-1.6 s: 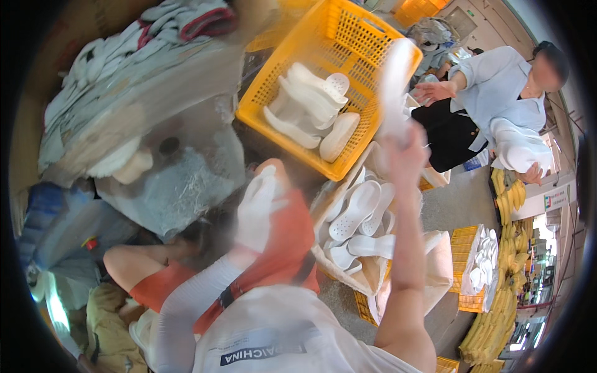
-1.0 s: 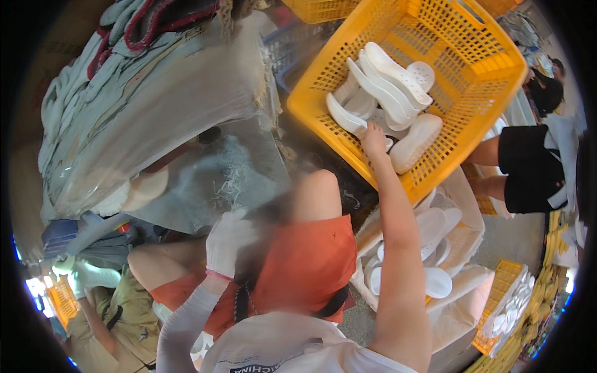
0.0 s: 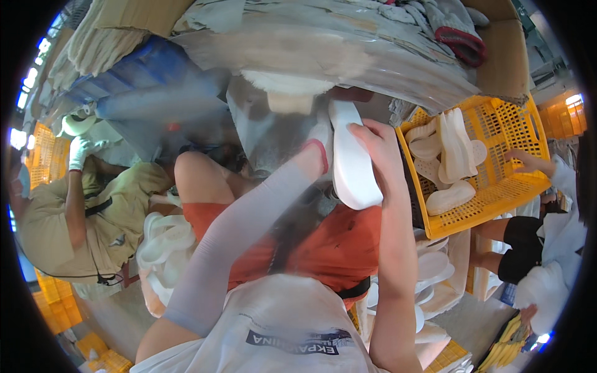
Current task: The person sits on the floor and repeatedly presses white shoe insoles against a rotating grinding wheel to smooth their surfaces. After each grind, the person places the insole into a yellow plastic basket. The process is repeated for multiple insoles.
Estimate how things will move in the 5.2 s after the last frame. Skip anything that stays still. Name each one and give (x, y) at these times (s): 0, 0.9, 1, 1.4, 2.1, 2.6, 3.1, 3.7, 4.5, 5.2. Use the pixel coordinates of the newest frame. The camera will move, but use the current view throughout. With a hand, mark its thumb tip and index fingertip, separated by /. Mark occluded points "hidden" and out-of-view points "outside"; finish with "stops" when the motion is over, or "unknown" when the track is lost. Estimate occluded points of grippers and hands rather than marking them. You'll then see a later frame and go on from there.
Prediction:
white shoe sole: (352, 157) (303, 150) (291, 161) (287, 168) (321, 179) (545, 259) hidden hidden hidden hidden
white shoe sole: hidden hidden hidden (425, 162) (425, 162) (425, 162) (427, 156) (350, 176) (296, 180) (573, 234)
left hand: (337, 113)/(355, 121) (271, 114)/(286, 115) (280, 136)/(281, 121) (271, 133)/(289, 131) (289, 149)/(302, 147) (343, 188)/(349, 190) (359, 174)/(361, 176) (342, 129)/(358, 144) (294, 146)/(309, 140) (402, 216)/(406, 211)
right hand: (355, 134)/(347, 135) (309, 135)/(296, 141) (304, 148)/(294, 149) (298, 170)/(299, 170) (327, 214)/(342, 193) (559, 248)/(568, 265) (429, 161)/(432, 159) (352, 163)/(348, 148) (293, 145)/(290, 144) (553, 241)/(562, 243)

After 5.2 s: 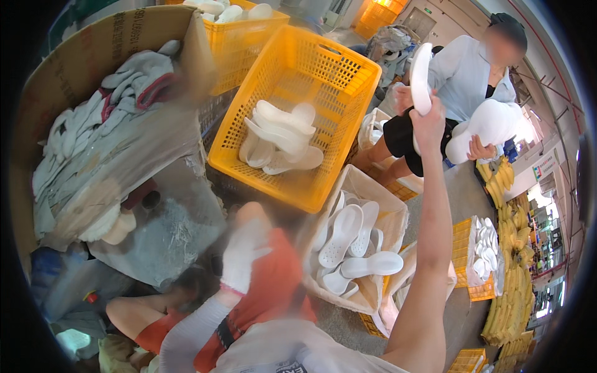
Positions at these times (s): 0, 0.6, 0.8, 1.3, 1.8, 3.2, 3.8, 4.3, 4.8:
white shoe sole: (285, 117) (281, 116) (288, 109) (217, 245) (188, 245) (394, 94) hidden hidden hidden
white shoe sole: (281, 129) (281, 129) (281, 129) (281, 129) (281, 129) (281, 129) (258, 153) (298, 128) (229, 243)
left hand: (251, 233)/(257, 224) (184, 253)/(197, 258) (189, 247)/(203, 253) (178, 216)/(205, 207) (164, 220)/(177, 213) (220, 225)/(221, 214) (198, 242)/(201, 239) (200, 230)/(208, 228) (180, 214)/(192, 205)
right hand: (414, 105)/(426, 96) (294, 127)/(296, 118) (301, 124)/(302, 121) (226, 252)/(218, 232) (175, 232)/(176, 225) (393, 121)/(400, 114) (271, 159)/(269, 146) (308, 136)/(309, 133) (227, 229)/(222, 226)

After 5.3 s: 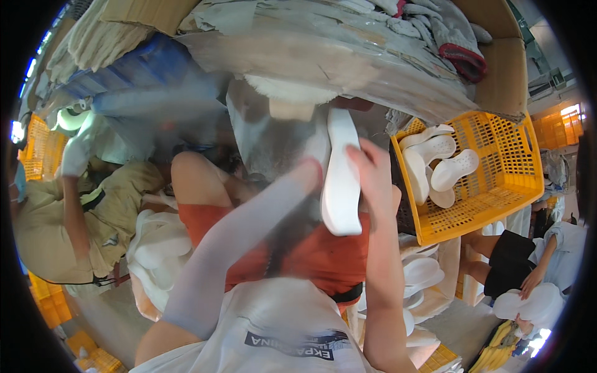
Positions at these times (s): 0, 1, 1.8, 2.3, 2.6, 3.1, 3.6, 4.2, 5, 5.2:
white shoe sole: (341, 173) (293, 189) (326, 202) (333, 165) (290, 170) (313, 192) (558, 240) hidden hidden hidden
white shoe sole: (416, 175) (416, 175) (416, 175) (416, 175) (416, 175) (416, 175) (416, 175) (415, 169) (337, 213) (348, 185)
left hand: (328, 126)/(344, 135) (285, 154)/(275, 148) (316, 151)/(331, 158) (330, 131)/(344, 135) (285, 138)/(301, 139) (313, 151)/(325, 146) (388, 214)/(389, 205) (327, 176)/(328, 181) (334, 158)/(353, 171) (327, 135)/(349, 146)
right hand: (349, 152)/(344, 147) (310, 181)/(312, 172) (326, 184)/(327, 173) (347, 141)/(338, 142) (295, 150)/(287, 143) (305, 192)/(309, 174) (540, 254)/(549, 254) (412, 181)/(424, 168) (373, 223)/(357, 211) (344, 208)/(355, 191)

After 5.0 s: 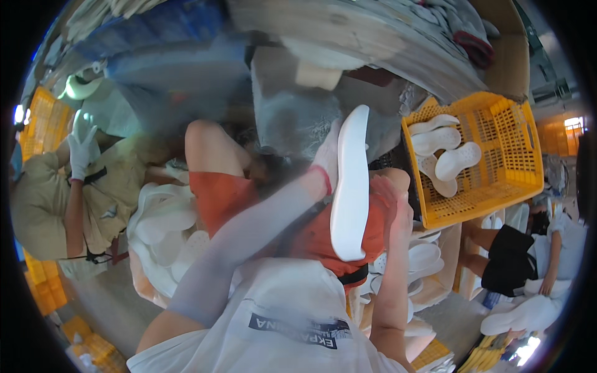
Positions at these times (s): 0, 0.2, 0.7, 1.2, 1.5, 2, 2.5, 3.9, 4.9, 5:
white shoe sole: (351, 184) (364, 155) (361, 143) (308, 153) (321, 147) (511, 191) hidden hidden hidden hidden
white shoe sole: (458, 161) (458, 161) (458, 161) (458, 161) (458, 161) (458, 161) (458, 161) (301, 111) (352, 112) (346, 110)
left hand: (348, 131)/(366, 145) (343, 109)/(363, 122) (338, 94)/(365, 108) (299, 101)/(327, 111) (309, 105)/(333, 113) (394, 172)/(392, 155) (349, 162)/(348, 163) (284, 103)/(294, 98) (340, 101)/(342, 97) (321, 101)/(317, 97)
right hand: (386, 193)/(370, 182) (360, 177)/(370, 162) (369, 134)/(369, 127) (301, 122)/(310, 111) (319, 136)/(320, 127) (477, 221)/(491, 219) (472, 186)/(481, 185) (315, 119)/(315, 106) (361, 123)/(385, 108) (361, 116)/(373, 108)

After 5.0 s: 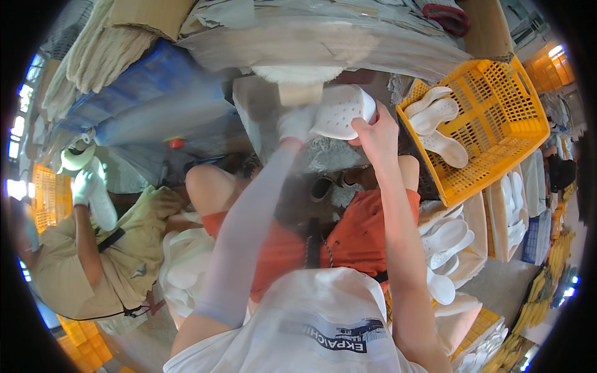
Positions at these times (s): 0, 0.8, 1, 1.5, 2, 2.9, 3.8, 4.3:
white shoe sole: (340, 113) (361, 121) (350, 117) (327, 119) (315, 131) (331, 150) (338, 143) (324, 155)
left hand: (313, 112)/(308, 109) (325, 99)/(336, 96) (332, 108)/(334, 101) (314, 120)/(300, 114) (318, 135)/(308, 132) (334, 145)/(338, 143) (338, 138)/(338, 123) (331, 152)/(330, 150)
right hand: (356, 120)/(366, 106) (363, 152)/(389, 125) (364, 139)/(374, 116) (353, 113)/(346, 104) (345, 105)/(347, 105) (329, 186)/(354, 158) (376, 153)/(378, 129) (328, 223)/(353, 197)

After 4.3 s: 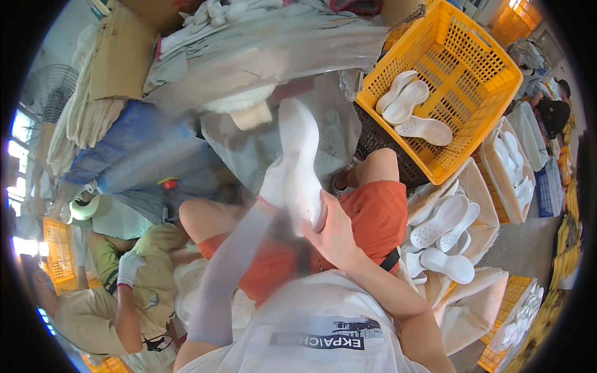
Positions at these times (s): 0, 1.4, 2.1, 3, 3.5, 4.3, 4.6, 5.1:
white shoe sole: (301, 166) (280, 137) (282, 153) (297, 181) (277, 160) (385, 176) (414, 178) (363, 169)
left hand: (302, 161)/(302, 160) (261, 131)/(273, 125) (257, 129)/(270, 130) (261, 128)/(272, 126) (238, 128)/(247, 120) (339, 136)/(348, 134) (368, 139)/(377, 140) (374, 155)/(371, 137)
right hand: (309, 226)/(327, 196) (273, 155)/(285, 141) (276, 170)/(278, 148) (265, 159)/(269, 138) (300, 175)/(296, 162) (460, 136)/(453, 139) (467, 187)/(457, 175) (372, 203)/(385, 141)

